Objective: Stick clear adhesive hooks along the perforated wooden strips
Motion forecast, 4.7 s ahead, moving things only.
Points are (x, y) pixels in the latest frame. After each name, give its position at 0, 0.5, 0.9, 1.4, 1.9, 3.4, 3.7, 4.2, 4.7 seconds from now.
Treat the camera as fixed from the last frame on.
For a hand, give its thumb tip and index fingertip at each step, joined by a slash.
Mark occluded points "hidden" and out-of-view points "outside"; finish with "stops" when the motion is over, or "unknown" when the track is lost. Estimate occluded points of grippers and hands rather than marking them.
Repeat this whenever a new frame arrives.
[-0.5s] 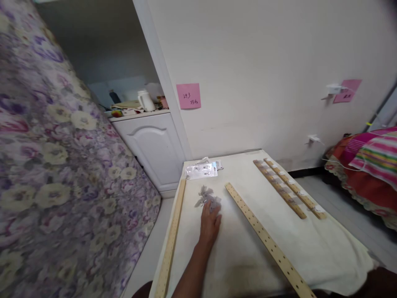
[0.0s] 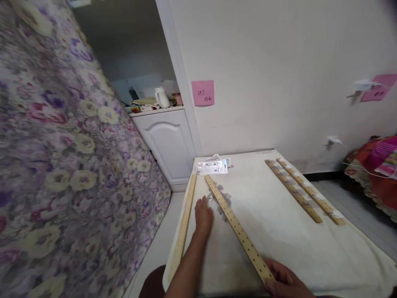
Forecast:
perforated wooden strip: hidden hidden (205, 217) (190, 218) (191, 213) (214, 195) stops
darker perforated wooden strip: (293, 190) (293, 190) (293, 190) (293, 190) (293, 190) (293, 183) (292, 184) (283, 184) (272, 194)
left hand: (209, 209)/(207, 198) (214, 208)/(215, 203) (202, 219)/(205, 213) (196, 232)/(195, 225) (193, 232)/(194, 230) (232, 230)/(232, 220) (230, 233)/(231, 223) (231, 234)/(232, 225) (239, 233)/(237, 222)

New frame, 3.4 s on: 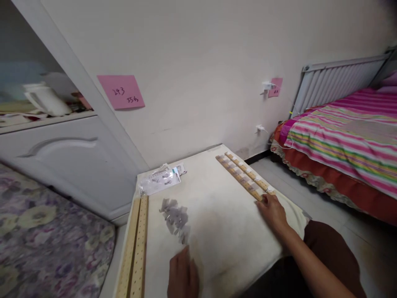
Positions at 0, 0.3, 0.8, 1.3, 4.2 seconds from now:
darker perforated wooden strip: (241, 178) (240, 178) (232, 182) (225, 197) (185, 246)
left hand: (191, 262)/(190, 247) (191, 264)/(190, 250) (192, 265)/(192, 251) (198, 263)/(195, 248) (195, 258)/(176, 242)
right hand: (259, 201)/(262, 196) (258, 200)/(260, 199) (244, 199)/(245, 202) (235, 224)/(236, 227) outside

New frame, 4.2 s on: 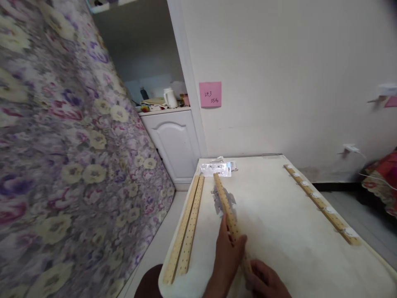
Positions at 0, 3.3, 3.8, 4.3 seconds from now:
darker perforated wooden strip: (231, 222) (203, 208) stops
perforated wooden strip: (320, 204) (322, 194) (316, 192) (308, 196)
right hand: (239, 270)/(238, 274) (347, 229)/(356, 234) (332, 222)/(338, 224) (323, 227)/(326, 228)

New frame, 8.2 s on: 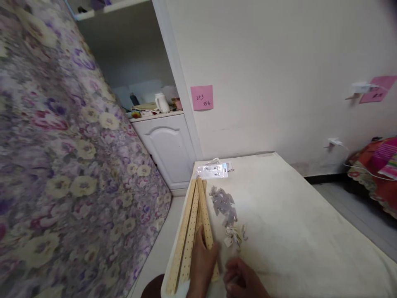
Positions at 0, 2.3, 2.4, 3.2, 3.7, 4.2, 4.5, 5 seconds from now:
perforated wooden strip: hidden (206, 229) (206, 229) (206, 229) (206, 229) (202, 225) (213, 238) (230, 245)
right hand: (226, 287)/(228, 272) (261, 237)/(259, 247) (273, 217)/(265, 236) (292, 188)/(277, 218) (256, 243)/(265, 273) (246, 269)/(252, 288) outside/(224, 260) outside/(252, 280)

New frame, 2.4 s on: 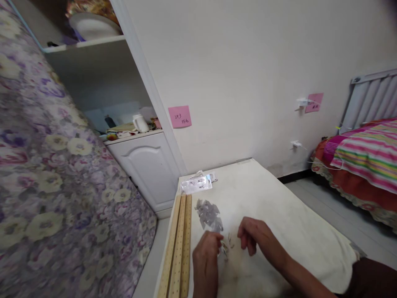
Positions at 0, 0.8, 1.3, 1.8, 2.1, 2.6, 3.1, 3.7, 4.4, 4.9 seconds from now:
perforated wooden strip: (186, 244) (186, 244) (186, 244) (187, 242) (196, 252) (212, 255) (254, 273) (256, 266) stops
left hand: (217, 238)/(225, 245) (194, 213)/(213, 230) (203, 252)/(203, 249) (184, 263)/(180, 264) (202, 265)/(197, 262) (210, 268)/(208, 259) (237, 276)/(239, 286) (220, 264)/(220, 261) (219, 251)/(220, 243) (219, 252)/(221, 242)
right hand: (243, 219)/(241, 238) (256, 191)/(249, 220) (236, 248)/(247, 275) (232, 278)/(241, 297) outside/(212, 276) outside/(238, 288) (305, 277)/(292, 265) (291, 254)/(284, 244) (230, 248)/(228, 245) (232, 236)/(231, 236)

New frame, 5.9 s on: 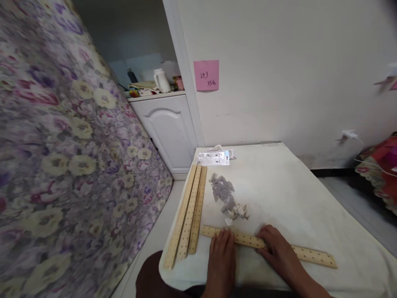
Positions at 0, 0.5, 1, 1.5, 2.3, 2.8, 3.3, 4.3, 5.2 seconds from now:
small clear adhesive hook: (228, 222) (228, 222) (228, 222) (229, 220) (222, 234) (222, 245) (210, 233) stops
left hand: (228, 253)/(235, 236) (224, 251)/(226, 234) (224, 251)/(227, 234) (223, 252)/(226, 236) (223, 239)/(225, 242) (222, 243)/(223, 255) (208, 251)/(208, 238) (208, 249)/(208, 236) (208, 243)/(209, 236)
right hand: (261, 249)/(256, 240) (262, 249)/(261, 244) (239, 223)/(233, 220) (235, 223)/(233, 224) (230, 247)/(226, 249) (224, 238)/(222, 238) (211, 225)/(210, 226) stops

